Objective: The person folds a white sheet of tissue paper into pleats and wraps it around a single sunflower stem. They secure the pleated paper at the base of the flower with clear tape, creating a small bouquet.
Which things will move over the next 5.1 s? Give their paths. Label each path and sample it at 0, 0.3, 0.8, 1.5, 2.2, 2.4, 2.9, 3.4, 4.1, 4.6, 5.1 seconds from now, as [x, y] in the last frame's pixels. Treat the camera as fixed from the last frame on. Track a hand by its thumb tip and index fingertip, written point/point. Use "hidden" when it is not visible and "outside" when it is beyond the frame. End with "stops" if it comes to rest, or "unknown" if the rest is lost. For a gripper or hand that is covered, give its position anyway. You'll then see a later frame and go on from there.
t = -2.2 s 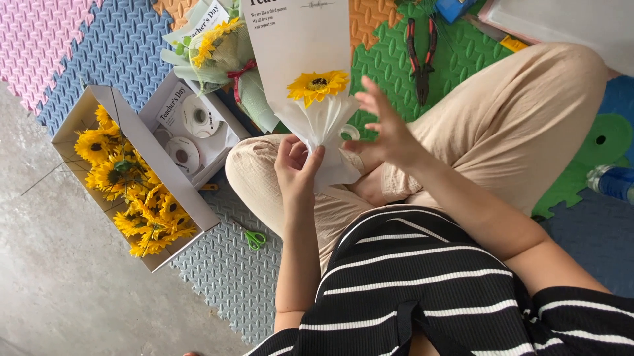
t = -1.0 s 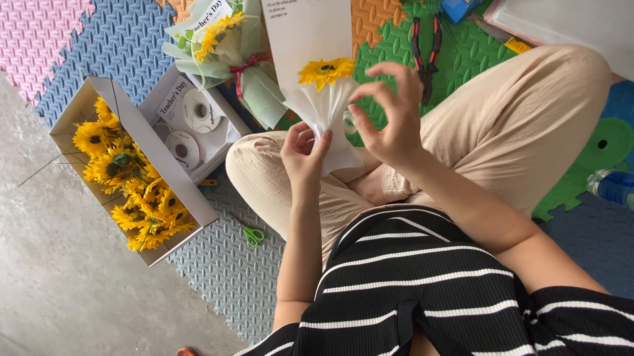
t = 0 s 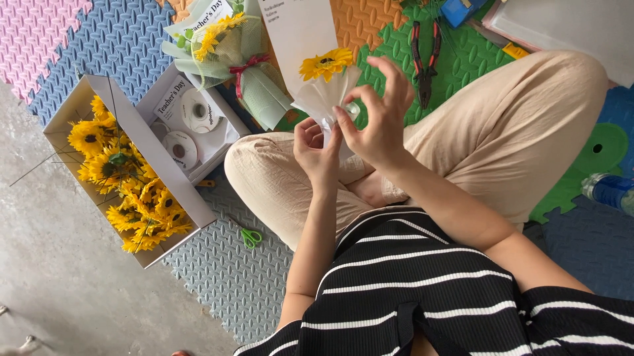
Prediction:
sunflower bouquet in white paper: [322, 71] [319, 75] [325, 80] [329, 79] [327, 72] [324, 71] [314, 71] [295, 65] [327, 72] [354, 67] [385, 103]
roll of clear tape: [351, 112] [362, 108] [361, 119] [357, 119] [354, 118] [353, 117] [351, 116] [345, 116] hidden hidden hidden
left hand: [339, 123]/[321, 122] [335, 129]/[324, 125] [336, 136]/[323, 121] [331, 130]/[319, 121] [330, 128]/[320, 115] [326, 126]/[318, 114] [319, 126]/[310, 116] [307, 125]/[300, 105] [326, 136]/[320, 119] [341, 127]/[331, 103] [348, 158]/[346, 128]
right hand: [335, 104]/[349, 104] [342, 112]/[362, 70] [332, 137]/[338, 117] [328, 135]/[336, 111] [324, 127]/[334, 108] [324, 126]/[331, 108] [328, 137]/[330, 105] [352, 131]/[349, 106] [346, 120]/[339, 112] [353, 132]/[340, 123] [358, 143]/[340, 137]

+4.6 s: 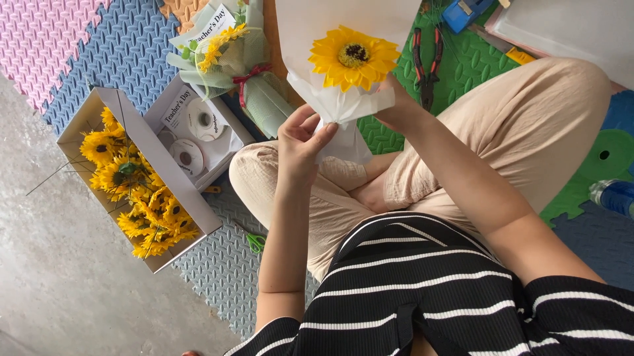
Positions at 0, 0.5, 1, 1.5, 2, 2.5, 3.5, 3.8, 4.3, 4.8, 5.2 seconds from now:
sunflower bouquet in white paper: [350, 65] [382, 101] [429, 181] [339, 38] [310, 40] [311, 44] [306, 47] [299, 45] [313, 48] [307, 48] [298, 49]
left hand: [338, 125]/[328, 102] [345, 156]/[344, 126] [340, 192]/[345, 157] [333, 108]/[325, 95] [329, 99]/[321, 91] [331, 102]/[319, 93] [332, 103]/[322, 95] [330, 102]/[322, 95] [343, 105]/[327, 101] [338, 104]/[325, 101] [329, 105]/[316, 101]
right hand: [351, 130]/[338, 121] [355, 141]/[337, 135] [364, 154]/[341, 152] [342, 63]/[324, 51] [337, 88]/[346, 71] [328, 98]/[342, 87] [329, 96]/[350, 86] [327, 100]/[348, 86] [335, 101]/[351, 87] [328, 99]/[344, 89] [324, 101]/[336, 89]

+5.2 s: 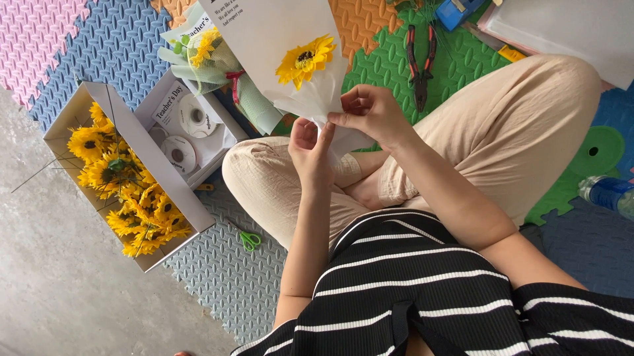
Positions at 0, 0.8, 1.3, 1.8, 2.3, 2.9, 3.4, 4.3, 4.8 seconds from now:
roll of clear tape: hidden [307, 130] [308, 131] [307, 132] [306, 126] [317, 135] [309, 146] [340, 125] [315, 157]
left hand: [332, 121]/[318, 116] [323, 124]/[312, 122] [327, 126]/[313, 118] [320, 126]/[310, 122] [324, 127]/[313, 122] [329, 141]/[320, 114] [311, 162]/[307, 155] [318, 135]/[346, 129] [307, 143]/[316, 169]
right hand: [327, 119]/[340, 107] [321, 129]/[334, 106] [326, 120]/[337, 107] [320, 126]/[332, 107] [324, 119]/[336, 105] [339, 122]/[350, 111] [347, 113]/[359, 98] [327, 124]/[338, 100] [326, 129]/[336, 107]

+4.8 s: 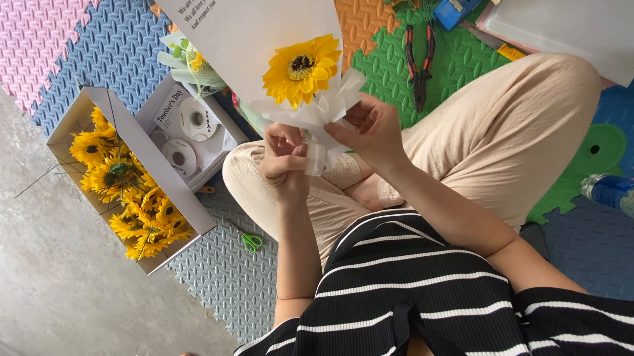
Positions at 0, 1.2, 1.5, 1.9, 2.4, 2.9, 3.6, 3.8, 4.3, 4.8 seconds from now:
sunflower bouquet in white paper: [297, 73] [312, 85] [314, 85] [299, 63] [299, 39] [263, 66] [245, 92] [244, 95] [252, 57] [280, 63]
roll of clear tape: [314, 158] [331, 167] [343, 165] [311, 156] [299, 149] [319, 129] hidden hidden hidden hidden
left hand: [306, 143]/[316, 170] [316, 150]/[296, 138] [323, 151]/[306, 137] [347, 143]/[312, 129] [298, 152]/[297, 149] [311, 134]/[313, 126] [318, 89]/[320, 93] [316, 86]/[327, 92] [373, 59]/outside [277, 107]/[218, 101]
right hand: [325, 130]/[335, 108] [332, 144]/[341, 103] [334, 144]/[339, 104] [328, 113]/[342, 90] [342, 93]/[346, 65] [317, 109]/[323, 85] [319, 111]/[328, 79] [315, 114]/[325, 80] [306, 116]/[319, 84] [312, 119]/[328, 87]

